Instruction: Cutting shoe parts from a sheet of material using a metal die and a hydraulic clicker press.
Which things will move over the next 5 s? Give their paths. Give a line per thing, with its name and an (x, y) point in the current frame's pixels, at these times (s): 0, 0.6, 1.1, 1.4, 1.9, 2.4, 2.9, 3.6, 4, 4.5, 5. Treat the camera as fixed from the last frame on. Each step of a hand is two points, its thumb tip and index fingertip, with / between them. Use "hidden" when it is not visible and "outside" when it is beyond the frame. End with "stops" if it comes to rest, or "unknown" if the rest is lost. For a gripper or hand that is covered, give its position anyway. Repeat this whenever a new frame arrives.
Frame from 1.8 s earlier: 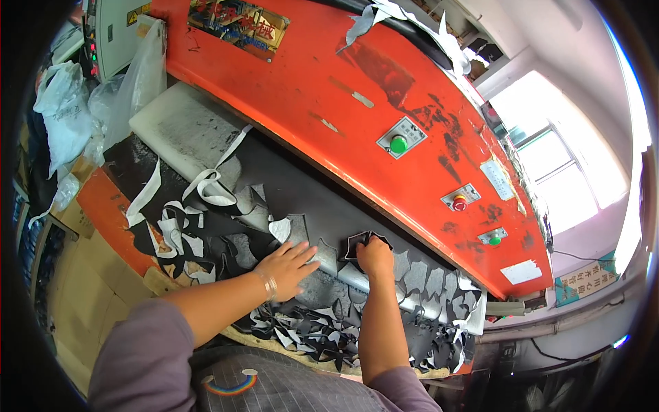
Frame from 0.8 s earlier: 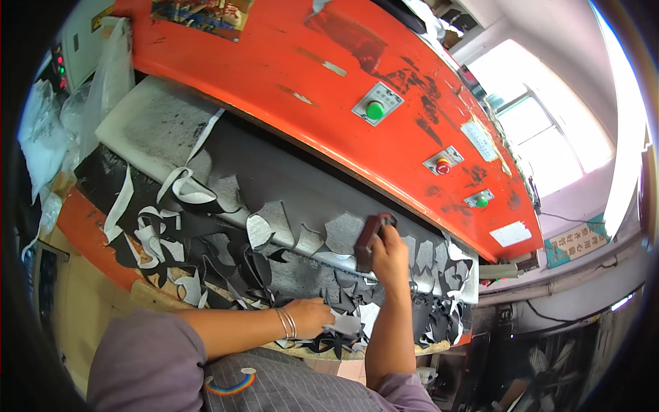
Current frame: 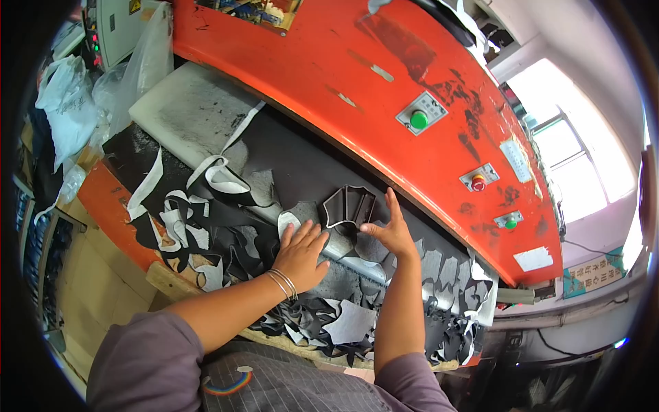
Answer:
left hand: (326, 263)/(322, 233) (320, 238)/(322, 216) (315, 230)/(321, 214) (306, 215)/(313, 203) (313, 208)/(319, 198) (298, 187)/(304, 172) (294, 197)/(301, 180) (295, 199)/(305, 178) (313, 227)/(317, 196) (317, 235)/(317, 202) (318, 235)/(318, 200)
right hand: (359, 228)/(390, 189) (352, 233)/(385, 203) (368, 224)/(381, 209) (366, 220)/(379, 204) (367, 224)/(379, 213) (372, 198)/(378, 202) (354, 210)/(354, 203) (362, 216)/(355, 204) (369, 226)/(382, 205) (366, 228)/(384, 199) (368, 222)/(383, 195)

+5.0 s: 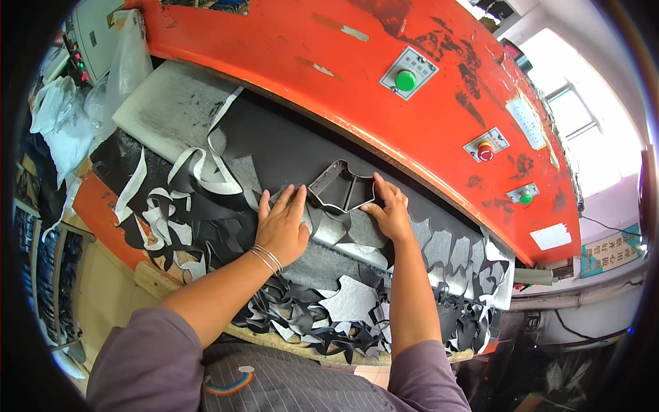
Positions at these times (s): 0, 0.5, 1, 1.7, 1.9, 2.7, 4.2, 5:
metal cutting die: (342, 188) (347, 186) (343, 186) (342, 186) (342, 190) (343, 194) hidden (322, 217)
right hand: (362, 208)/(377, 176) (367, 204)/(383, 172) (365, 206)/(375, 179) (364, 207)/(379, 174) (365, 211)/(377, 179) (463, 224)/(478, 210) (565, 237)/(573, 236) (326, 206)/(351, 208)

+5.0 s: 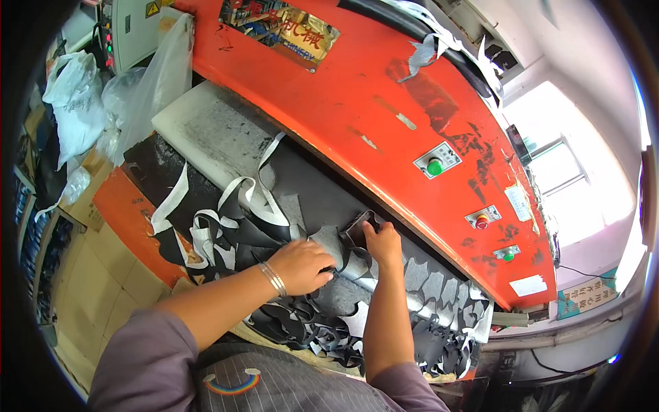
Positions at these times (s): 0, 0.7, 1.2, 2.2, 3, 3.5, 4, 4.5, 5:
metal cutting die: (359, 233) (362, 277) (368, 214) (338, 202) (338, 201) (326, 211) (331, 203) stops
black cut shoe piece: hidden hidden (330, 315) (323, 297) stops
left hand: (322, 282)/(320, 270) (347, 265)/(355, 238) (326, 307)/(333, 293) (314, 235)/(306, 199) (314, 231)/(307, 199) (308, 237)/(297, 202) (305, 238)/(292, 199) (305, 234)/(292, 195) (304, 225)/(294, 187)
right hand: (367, 225)/(382, 228) (369, 269)/(369, 264) (374, 224)/(367, 220) (348, 232)/(367, 181) (347, 224)/(357, 189) (326, 197)/(321, 192) (351, 211)/(364, 196) (360, 217)/(379, 194) (348, 225)/(361, 194)

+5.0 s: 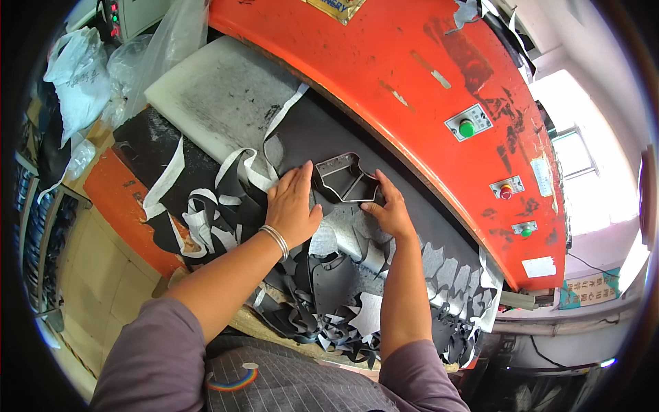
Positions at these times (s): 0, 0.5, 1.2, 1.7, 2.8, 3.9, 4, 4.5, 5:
metal cutting die: (346, 180) (350, 181) (340, 184) (352, 167) (350, 183) (356, 179) (358, 179) (350, 175) (352, 178)
left hand: (315, 206)/(306, 161) (317, 221)/(309, 178) (320, 226)/(310, 185) (317, 231)/(303, 188) (327, 211)/(324, 176) (326, 211)/(319, 177) stops
right hand: (363, 205)/(379, 172) (367, 201)/(381, 166) (346, 177)/(329, 159) (373, 162)/(376, 166) (359, 218)/(370, 169) (359, 210)/(371, 172) (363, 209)/(380, 162) (358, 209)/(365, 171) (360, 211)/(366, 175)

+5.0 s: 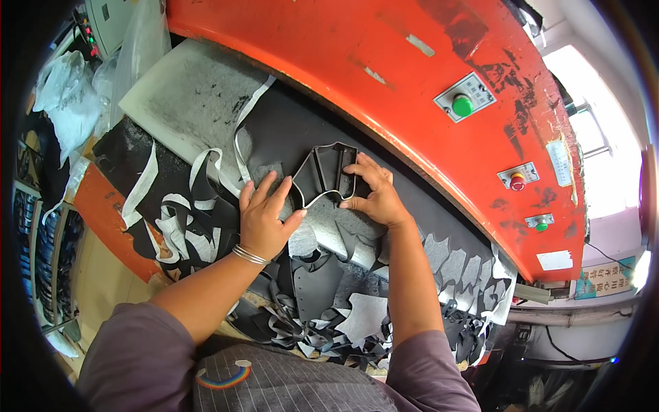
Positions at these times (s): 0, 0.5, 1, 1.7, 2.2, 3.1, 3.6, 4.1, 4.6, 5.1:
metal cutting die: (325, 175) (322, 195) hidden hidden hidden (293, 207) (312, 191) (275, 137) (286, 138) (286, 141)
black cut shoe piece: hidden hidden hidden hidden hidden hidden (307, 267) (293, 292) stops
left hand: (299, 214)/(287, 181) (303, 216)/(287, 179) (472, 210)/(451, 209) (237, 291)/(219, 292) (231, 296)/(219, 294) (273, 230)/(271, 185) (279, 261)/(277, 271) (240, 203)/(241, 187) (247, 191)/(248, 162) (246, 187)/(246, 155)
right hand: (342, 210)/(347, 169) (512, 249)/(530, 239) (565, 263)/(565, 265) (578, 277)/(582, 268) (372, 176)/(386, 152) (298, 213)/(320, 204) (296, 210)/(321, 184) (248, 155)/(285, 146) (311, 171)/(320, 147) (314, 166)/(321, 144)

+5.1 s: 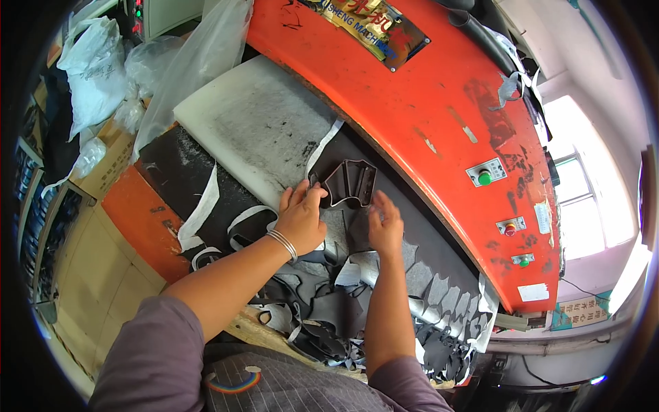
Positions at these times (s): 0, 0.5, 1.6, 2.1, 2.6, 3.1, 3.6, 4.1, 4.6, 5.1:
metal cutting die: (349, 184) (353, 187) (353, 186) (356, 187) (357, 184) (363, 186) (366, 189) (368, 211) hidden hidden
left hand: (317, 220)/(321, 193) (317, 220)/(319, 196) (312, 222)/(315, 200) (314, 226)/(317, 201) (313, 222)/(317, 198) (317, 223)/(322, 198) (316, 225)/(320, 201) (411, 259)/(414, 245) (469, 269)/(451, 268) (294, 352)/(279, 346)
right hand: (371, 210)/(378, 192) (354, 169)/(356, 168) (355, 215)/(382, 177) (355, 215)/(384, 180) (353, 212)/(383, 179) (356, 213)/(385, 182) (356, 214)/(384, 182) (523, 296)/(524, 291) (526, 299)/(520, 304) (535, 304)/(539, 307)

